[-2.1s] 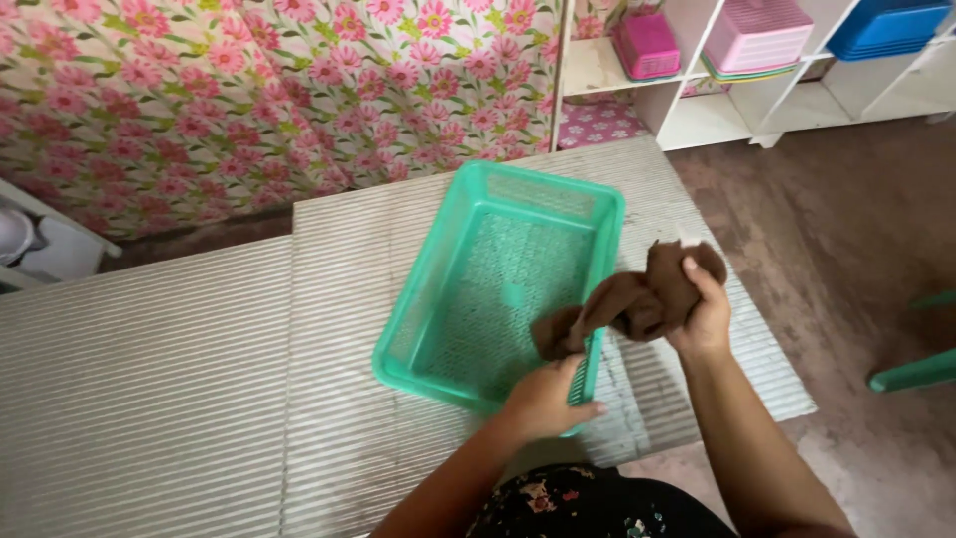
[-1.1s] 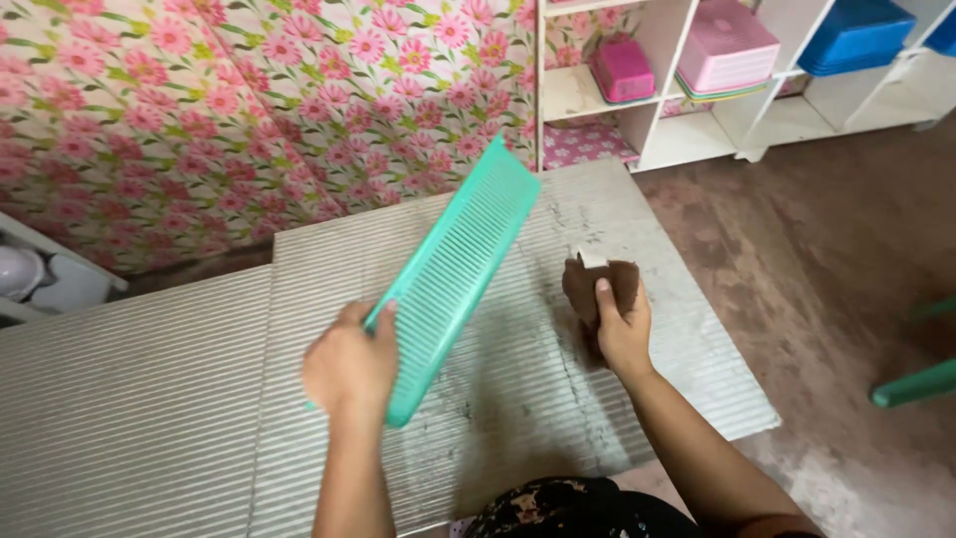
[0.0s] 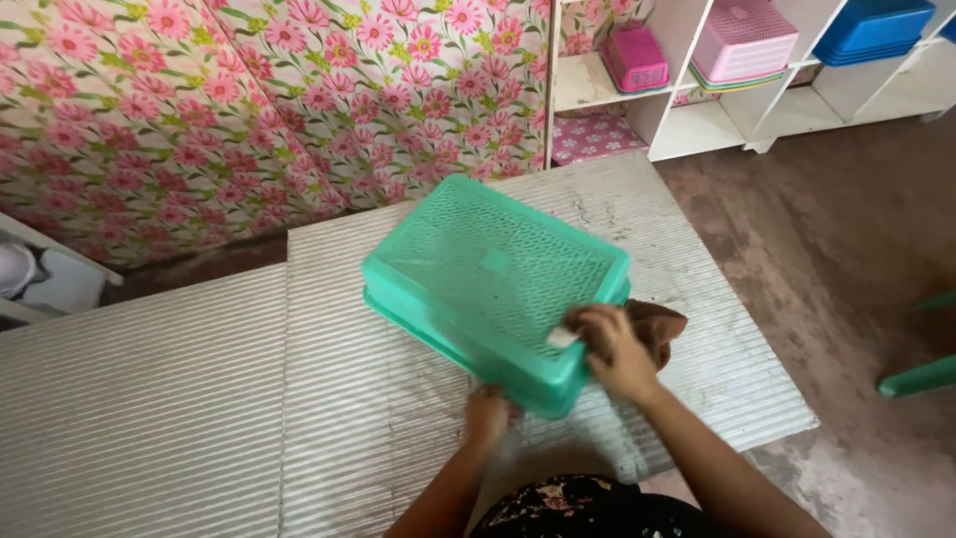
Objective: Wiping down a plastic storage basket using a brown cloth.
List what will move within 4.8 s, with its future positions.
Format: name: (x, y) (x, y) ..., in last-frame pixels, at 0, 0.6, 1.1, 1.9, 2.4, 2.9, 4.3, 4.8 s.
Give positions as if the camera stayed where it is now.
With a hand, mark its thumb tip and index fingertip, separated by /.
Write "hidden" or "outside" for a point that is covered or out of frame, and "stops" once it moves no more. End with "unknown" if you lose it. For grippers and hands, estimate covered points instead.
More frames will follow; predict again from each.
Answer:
green plastic basket: (496, 284) (507, 281) (503, 297) (503, 301) (505, 301) (502, 303) (518, 295) (518, 295)
brown cloth: (645, 329) (645, 340) (669, 309) (676, 338) (699, 340) (678, 351) (679, 363) (672, 345)
left hand: (497, 390)/(506, 391) (494, 346)/(471, 306) (507, 384)/(504, 351) (499, 393)/(506, 359) (500, 392)/(507, 359) (498, 392)/(504, 360) (504, 405)/(494, 381) (505, 404)/(495, 383)
right hand: (596, 357)/(580, 315) (590, 390)/(586, 351) (680, 328)/(682, 290) (623, 370)/(617, 353) (621, 381)/(618, 354) (603, 388)/(592, 373) (595, 376)/(592, 353) (598, 379)/(594, 356)

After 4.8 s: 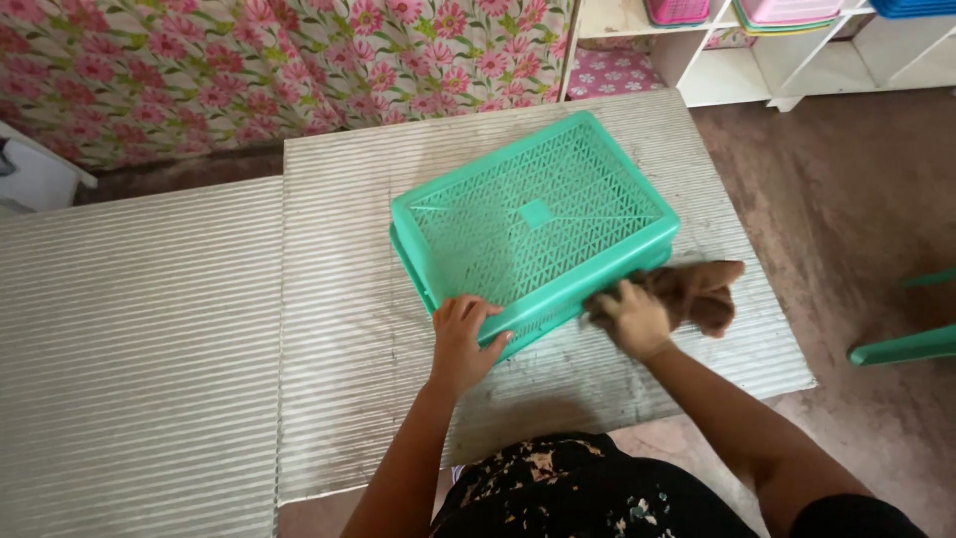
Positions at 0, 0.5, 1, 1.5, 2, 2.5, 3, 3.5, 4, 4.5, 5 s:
green plastic basket: (533, 227) (532, 230) (554, 216) (556, 210) (558, 211) (560, 213) (553, 212) (517, 219) (518, 216) (523, 212) (526, 216)
brown cloth: (680, 294) (660, 308) (707, 287) (628, 317) (621, 324) (645, 309) (628, 311) (735, 282) (663, 317) (706, 297) (658, 326)
left hand: (509, 338)/(501, 316) (495, 348)/(499, 315) (508, 336)/(506, 302) (515, 333)/(508, 298) (516, 332)/(509, 299) (518, 331)/(512, 300) (467, 286)/(478, 253) (544, 334)/(555, 297) (550, 325)/(557, 293) (554, 324)/(562, 294) (549, 324)/(563, 307)
right hand: (599, 324)/(598, 300) (579, 339)/(572, 321) (633, 303)/(634, 266) (559, 386)/(539, 352) (545, 378)/(538, 365) (570, 351)/(567, 329) (557, 371)/(545, 349) (669, 303)/(672, 265) (576, 353)/(574, 328) (619, 326)/(623, 304) (575, 366)/(561, 339)

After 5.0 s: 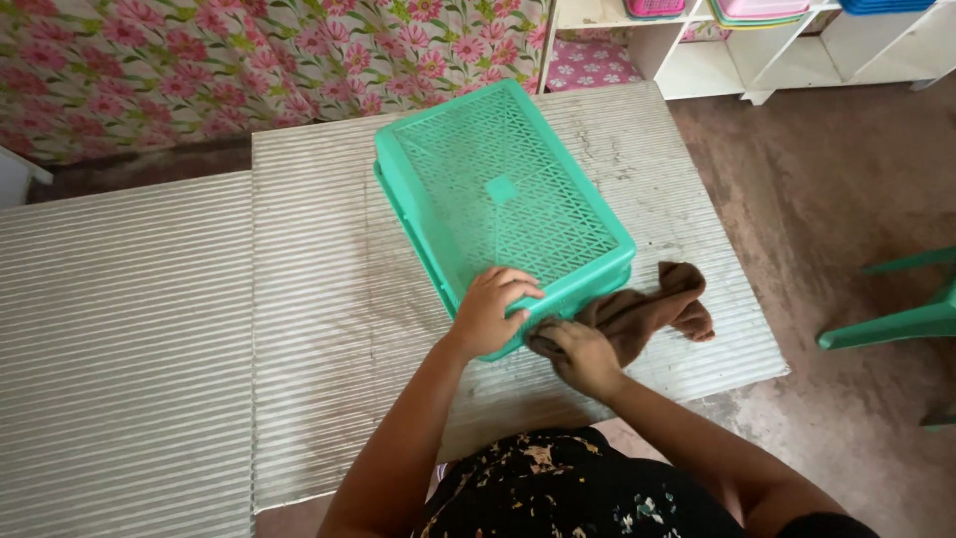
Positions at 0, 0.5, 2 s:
green plastic basket: (500, 208) (500, 208) (498, 231)
brown cloth: (633, 315) (617, 310) (687, 293)
left hand: (526, 317)/(540, 300) (522, 318)/(536, 303) (514, 307)/(517, 276)
right hand: (553, 357)/(538, 331) (556, 351)/(543, 343) (616, 323)/(607, 298)

